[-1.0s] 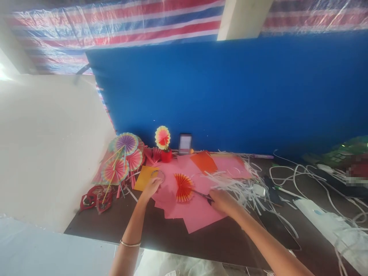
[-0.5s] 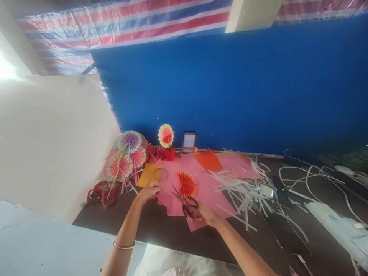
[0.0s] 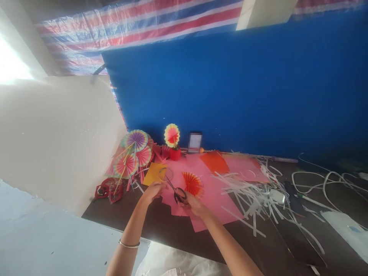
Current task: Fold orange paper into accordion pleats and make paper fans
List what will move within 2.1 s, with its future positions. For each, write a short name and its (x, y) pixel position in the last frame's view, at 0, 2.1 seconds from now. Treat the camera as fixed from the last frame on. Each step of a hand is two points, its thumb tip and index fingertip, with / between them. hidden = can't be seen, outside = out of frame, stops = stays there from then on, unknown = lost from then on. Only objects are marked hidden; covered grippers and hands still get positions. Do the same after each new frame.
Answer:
black-handled scissors: (176, 191) (226, 208)
left hand: (168, 183)/(167, 189) (201, 178)/(199, 183)
right hand: (177, 189)/(179, 198) (214, 186)/(212, 179)

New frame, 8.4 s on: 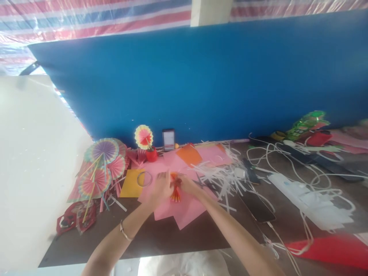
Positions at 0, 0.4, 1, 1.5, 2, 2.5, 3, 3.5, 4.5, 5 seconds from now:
orange pleated paper fan: (175, 189) (177, 182) (179, 180) (181, 184) (181, 186) (179, 191) (178, 193) stops
left hand: (172, 180)/(173, 174) (178, 187)/(177, 185) (181, 180)/(179, 176) (180, 181)/(180, 179) (178, 182)/(181, 182) stops

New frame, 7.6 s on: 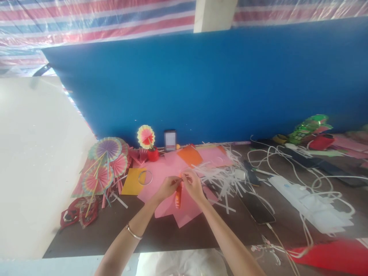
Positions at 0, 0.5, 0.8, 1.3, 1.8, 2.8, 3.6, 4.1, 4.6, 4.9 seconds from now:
left hand: (181, 180)/(182, 187) (179, 181)/(182, 185) (179, 182)/(182, 186) (178, 184)/(180, 190) (178, 183)/(178, 189) (176, 183)/(177, 189) (175, 183)/(178, 187) stops
right hand: (184, 174)/(181, 176) (183, 175)/(180, 176) (182, 176)/(179, 177) (181, 176)/(178, 176) (184, 175)/(182, 176) (180, 184)/(180, 189) (178, 183)/(176, 184) (177, 185)/(174, 184) stops

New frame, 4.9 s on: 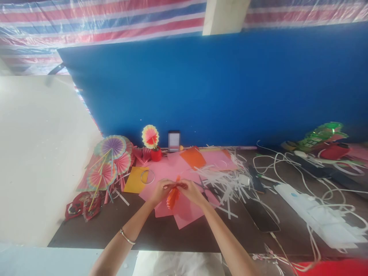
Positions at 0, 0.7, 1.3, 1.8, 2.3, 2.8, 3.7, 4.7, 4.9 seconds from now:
orange pleated paper fan: (173, 194) (175, 194) (175, 189) (178, 190) (181, 189) (182, 190) (181, 195) (185, 192) (184, 190)
left hand: (175, 184)/(177, 185) (174, 183)/(177, 186) (171, 183)/(172, 188) (173, 183)/(173, 187) (177, 182)/(178, 186) (181, 183)/(181, 186) (178, 189)/(181, 193) (174, 186)/(182, 191) (178, 185)/(180, 190)
right hand: (178, 185)/(175, 186) (180, 182)/(181, 187) (183, 189)/(185, 194) (185, 192)/(185, 196) (187, 188)/(187, 186) (186, 189)/(186, 191) (189, 189)/(187, 194) (196, 191)/(186, 190) (192, 187)/(187, 190)

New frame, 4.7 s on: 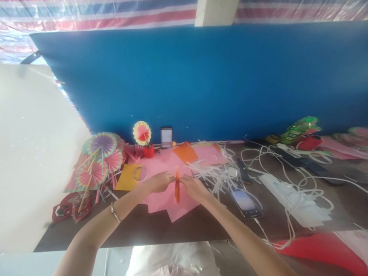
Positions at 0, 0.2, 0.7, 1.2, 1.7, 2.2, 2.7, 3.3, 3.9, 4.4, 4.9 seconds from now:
orange pleated paper fan: (177, 186) (176, 184) (179, 183) (176, 185) (172, 186) (170, 188) (170, 189) (172, 186) stops
left hand: (167, 182)/(174, 185) (170, 180)/(172, 185) (177, 172)/(173, 173) (176, 168)/(176, 170) (172, 178)/(177, 178) (172, 180)/(175, 183) (173, 177)/(175, 180) (173, 179)/(173, 177) (170, 179)/(174, 177) (172, 179)/(175, 178) (173, 178)/(175, 177)

